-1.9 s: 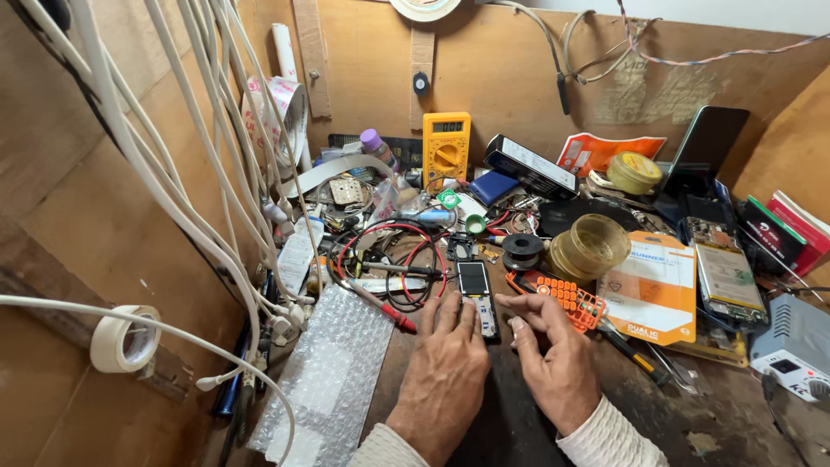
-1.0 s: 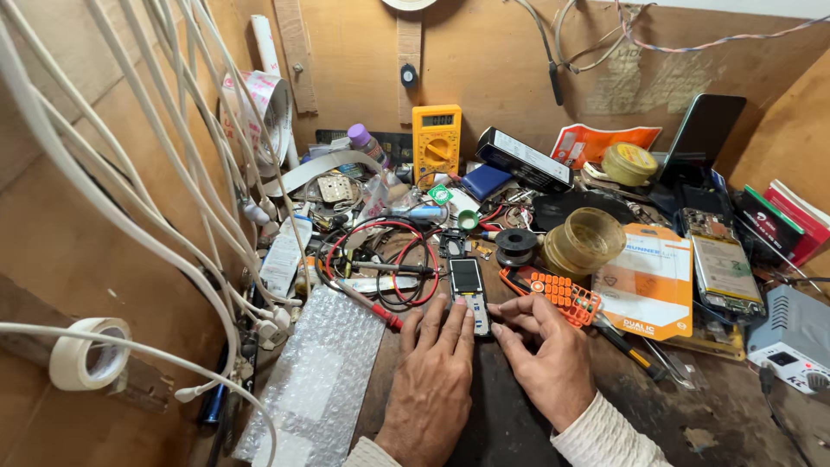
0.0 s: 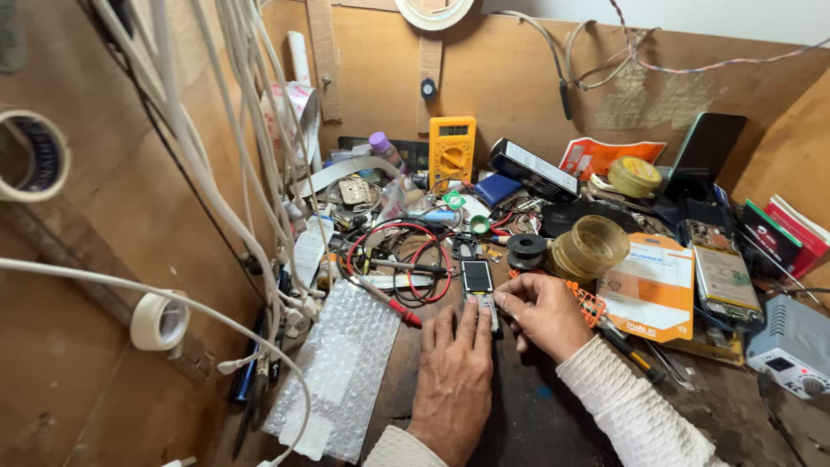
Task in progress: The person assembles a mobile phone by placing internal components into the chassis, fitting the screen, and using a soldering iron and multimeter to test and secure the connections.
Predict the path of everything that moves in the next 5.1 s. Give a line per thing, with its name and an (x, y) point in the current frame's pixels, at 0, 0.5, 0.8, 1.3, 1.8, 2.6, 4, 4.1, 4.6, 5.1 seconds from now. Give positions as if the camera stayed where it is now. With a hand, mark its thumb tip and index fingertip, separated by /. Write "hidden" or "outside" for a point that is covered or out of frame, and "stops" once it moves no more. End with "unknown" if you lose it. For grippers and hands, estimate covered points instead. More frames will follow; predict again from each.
left hand: (475, 358)/(477, 304) (473, 356)/(475, 304) (471, 356)/(475, 305) (475, 355)/(475, 303) (463, 362)/(458, 289) (445, 357)/(436, 284) (445, 355)/(451, 302) stops

